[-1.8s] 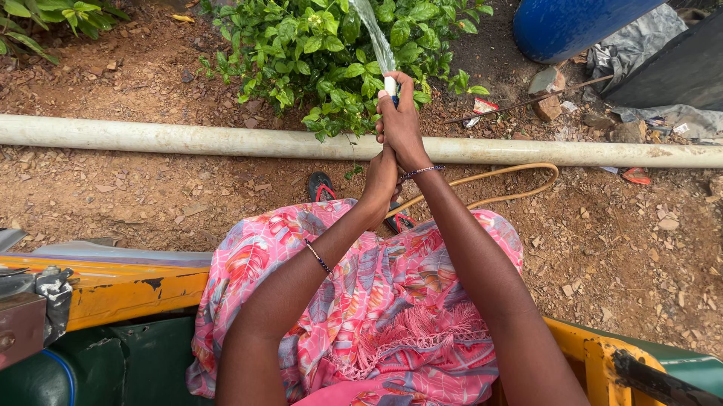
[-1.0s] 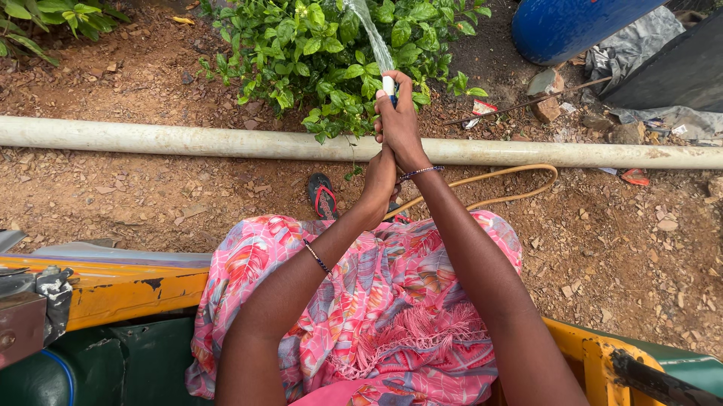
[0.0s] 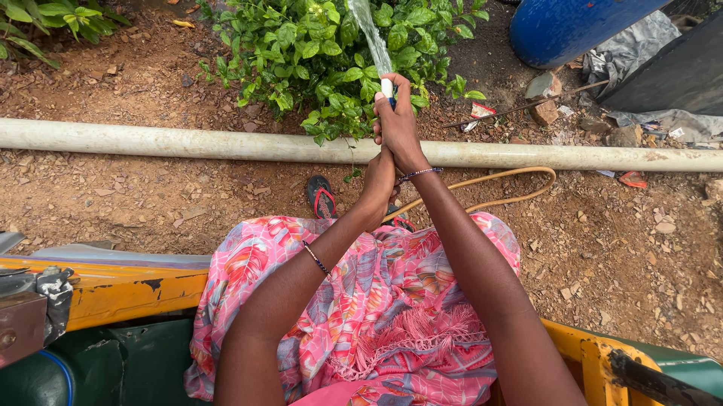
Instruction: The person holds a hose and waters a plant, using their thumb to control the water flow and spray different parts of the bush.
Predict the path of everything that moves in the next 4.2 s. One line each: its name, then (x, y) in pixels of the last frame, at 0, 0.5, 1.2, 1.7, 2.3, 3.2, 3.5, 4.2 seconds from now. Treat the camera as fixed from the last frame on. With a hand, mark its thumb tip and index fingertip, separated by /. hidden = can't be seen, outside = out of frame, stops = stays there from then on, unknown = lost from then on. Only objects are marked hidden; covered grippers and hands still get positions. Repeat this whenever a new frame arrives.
tan hose with white nozzle: (386, 89) (386, 88) (382, 84) (376, 86) (365, 81) (379, 100) stops
left hand: (383, 141)/(400, 167) (382, 139)/(398, 169) (380, 138)/(399, 166) (366, 141)/(389, 159) (349, 134)/(365, 171) (369, 146)/(379, 174) stops
right hand: (378, 99)/(384, 78) (377, 97)/(383, 76) (372, 90)/(378, 74) (368, 93)/(372, 77) (356, 85)/(360, 68) (373, 104)/(378, 92) stops

